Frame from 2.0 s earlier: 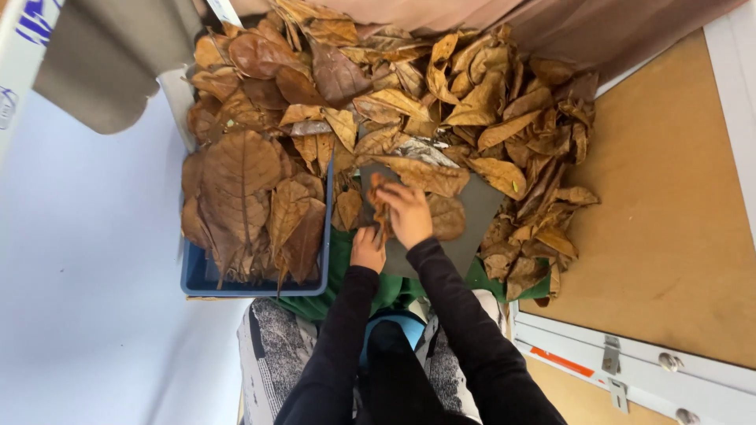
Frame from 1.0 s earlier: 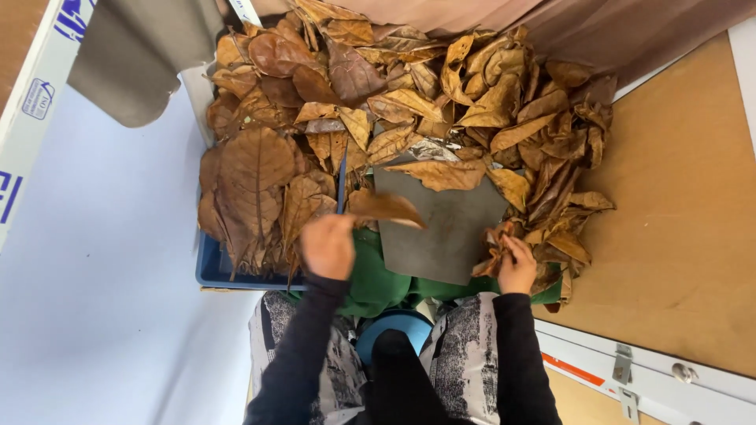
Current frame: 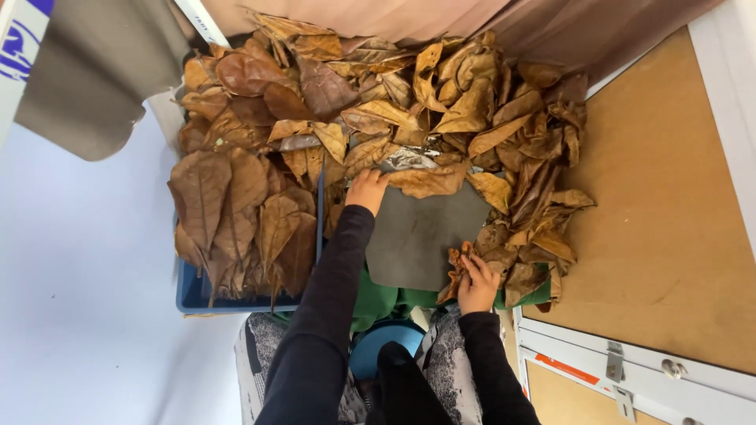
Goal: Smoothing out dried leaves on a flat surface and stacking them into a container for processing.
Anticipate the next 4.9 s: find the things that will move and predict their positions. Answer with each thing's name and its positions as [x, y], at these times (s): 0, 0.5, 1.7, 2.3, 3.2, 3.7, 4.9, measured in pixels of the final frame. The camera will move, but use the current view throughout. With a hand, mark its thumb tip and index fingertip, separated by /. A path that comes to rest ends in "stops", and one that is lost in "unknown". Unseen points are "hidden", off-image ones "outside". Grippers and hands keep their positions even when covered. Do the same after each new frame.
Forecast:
crumpled orange-brown rag: [458, 270] [430, 258] [400, 227] [464, 212] [467, 193] [407, 222] [396, 252]
long golden dried leaf: [428, 181] [431, 216] [436, 216] [431, 227] [430, 226] [439, 219] [431, 230]
left hand: [380, 182]/[388, 175] [387, 246]/[394, 238] [387, 249]/[395, 246] [387, 250]/[400, 245] [387, 248]/[401, 243] [388, 248]/[396, 246] [384, 251]/[385, 256]
right hand: [470, 271]/[464, 253] [444, 251]/[436, 235] [411, 226]/[396, 218] [475, 218]/[468, 204] [470, 200]/[462, 191] [416, 224]/[406, 217] [403, 254]/[390, 244]

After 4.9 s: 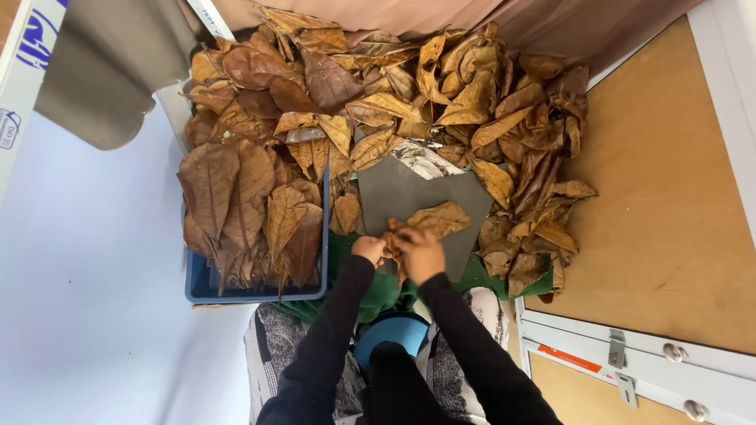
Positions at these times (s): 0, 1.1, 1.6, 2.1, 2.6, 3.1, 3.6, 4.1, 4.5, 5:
crumpled orange-brown rag: [398, 244] [392, 238] [465, 212] [401, 226] [469, 206] [406, 225] [460, 205] [388, 234] [456, 208] [434, 251]
long golden dried leaf: [432, 222] [436, 216] [428, 222] [435, 211] [428, 219] [435, 211] [426, 217] [434, 210] [423, 219] [290, 179]
left hand: [386, 245]/[387, 249] [387, 253]/[383, 250] [391, 248]/[384, 252] [390, 248]/[383, 250] [390, 247]/[384, 249] [389, 247]/[382, 249] [389, 246]/[381, 249] [384, 248]/[380, 249] [386, 248]/[379, 252] [259, 252]/[261, 254]
right hand: [405, 246]/[392, 236] [398, 241]/[384, 234] [472, 216]/[466, 208] [404, 228]/[399, 222] [479, 208]/[471, 198] [416, 225]/[405, 215] [468, 209]/[463, 201] [398, 234]/[384, 226] [464, 212]/[459, 202] [445, 251]/[434, 238]

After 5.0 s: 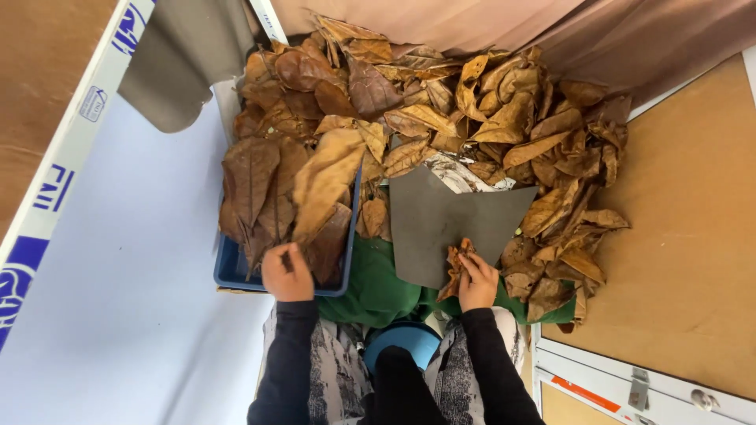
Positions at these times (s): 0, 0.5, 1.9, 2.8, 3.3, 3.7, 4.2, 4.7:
crumpled orange-brown rag: [457, 266] [461, 265] [465, 265] [432, 230] [490, 217] [436, 237] [490, 212] [450, 227]
long golden dried leaf: [325, 179] [325, 206] stops
reddish leaf with tan underside: [302, 68] [302, 68] [438, 224] [444, 218] [448, 228] [461, 238] [451, 239] [447, 239]
left hand: [290, 245]/[292, 248] [290, 258]/[271, 253] [437, 209]/[441, 209] [414, 249]/[422, 245] [414, 246]/[421, 241] [420, 253]/[426, 251] stops
right hand: [468, 267]/[459, 253] [471, 265]/[463, 252] [479, 267]/[477, 253] [440, 233]/[433, 227] [507, 222]/[502, 203] [445, 244]/[433, 228] [500, 221]/[493, 201] [462, 251]/[445, 228]

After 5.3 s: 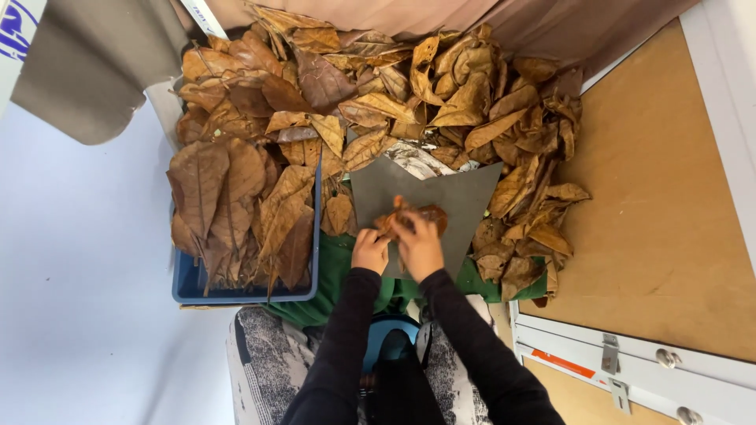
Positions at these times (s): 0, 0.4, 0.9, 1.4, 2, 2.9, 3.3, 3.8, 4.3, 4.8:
crumpled orange-brown rag: [396, 221] [442, 210] [395, 223] [447, 208] [410, 215] [410, 214] [445, 203] [418, 210] [419, 209] [457, 212]
right hand: [405, 240]/[392, 220] [443, 225]/[439, 205] [402, 240]/[391, 220] [450, 222]/[449, 207] [415, 232]/[408, 220] [416, 230]/[407, 214] [448, 216]/[445, 199] [425, 227]/[418, 211] [426, 226]/[418, 205] [458, 222]/[460, 205]

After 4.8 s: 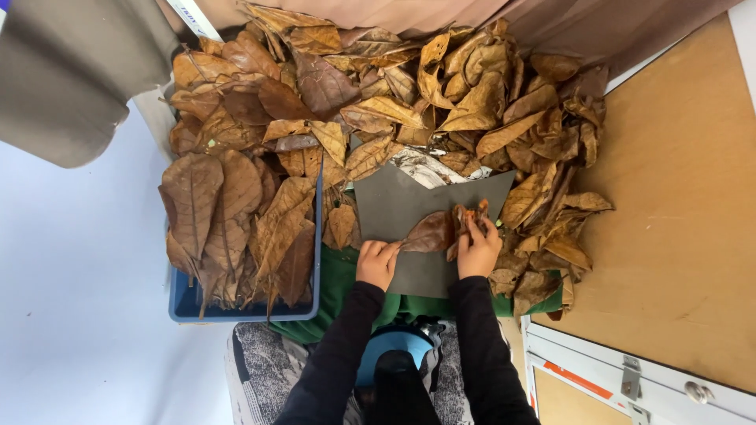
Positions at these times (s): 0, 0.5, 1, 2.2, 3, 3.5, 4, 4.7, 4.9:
crumpled orange-brown rag: [468, 224] [503, 236] [407, 222] [459, 203] [458, 202] [397, 226] [455, 203] [432, 242] [434, 242]
reddish leaf with tan underside: [430, 234] [434, 220] [432, 218] [427, 222] [427, 222] [432, 218] [425, 223] [247, 210] [263, 221]
left hand: [398, 248]/[399, 245] [397, 234]/[394, 236] [399, 242]/[391, 244] [402, 243]/[393, 244] [402, 243]/[393, 244] [396, 246]/[388, 247] [402, 244]/[392, 246] [239, 254]/[236, 261] [231, 260]/[221, 266]
right hand: [469, 235]/[471, 217] [505, 250]/[516, 231] [413, 240]/[405, 224] [462, 215]/[460, 200] [461, 213]/[459, 201] [407, 242]/[394, 226] [457, 214]/[457, 201] [437, 246]/[439, 233] [437, 247]/[438, 233]

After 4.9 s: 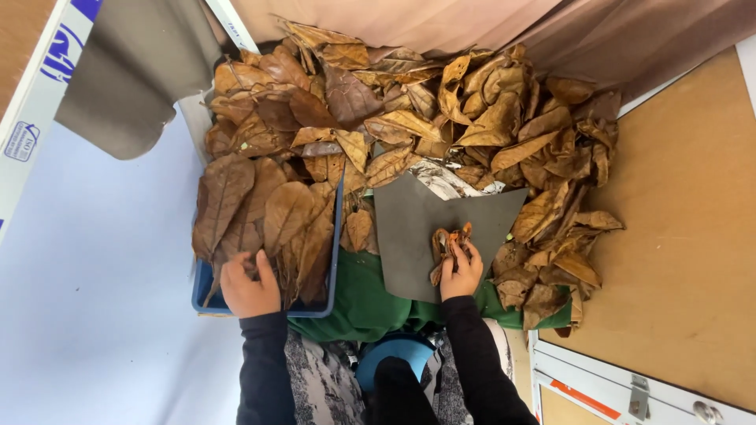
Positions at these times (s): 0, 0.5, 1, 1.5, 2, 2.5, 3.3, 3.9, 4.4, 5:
crumpled orange-brown rag: [449, 249] [448, 246] [453, 245] [487, 249] [435, 233] [456, 226] [475, 227] [424, 241] [472, 232] [436, 240]
small dark reddish-brown leaf: [311, 111] [309, 110] [371, 168] [440, 232] [428, 247] [439, 245] [444, 246] [453, 241] [443, 245] [435, 253]
left hand: [259, 251]/[249, 257] [309, 115]/[305, 122] [381, 121]/[384, 126] [429, 246]/[422, 230] [416, 266]/[416, 265] stops
right hand: [452, 254]/[454, 241] [452, 254]/[453, 240] [461, 252]/[464, 238] [496, 255]/[504, 243] [442, 245]/[436, 235] [461, 239]/[455, 222] [479, 240]/[474, 230] [431, 255]/[423, 242] [475, 244]/[473, 232] [443, 251]/[436, 238]

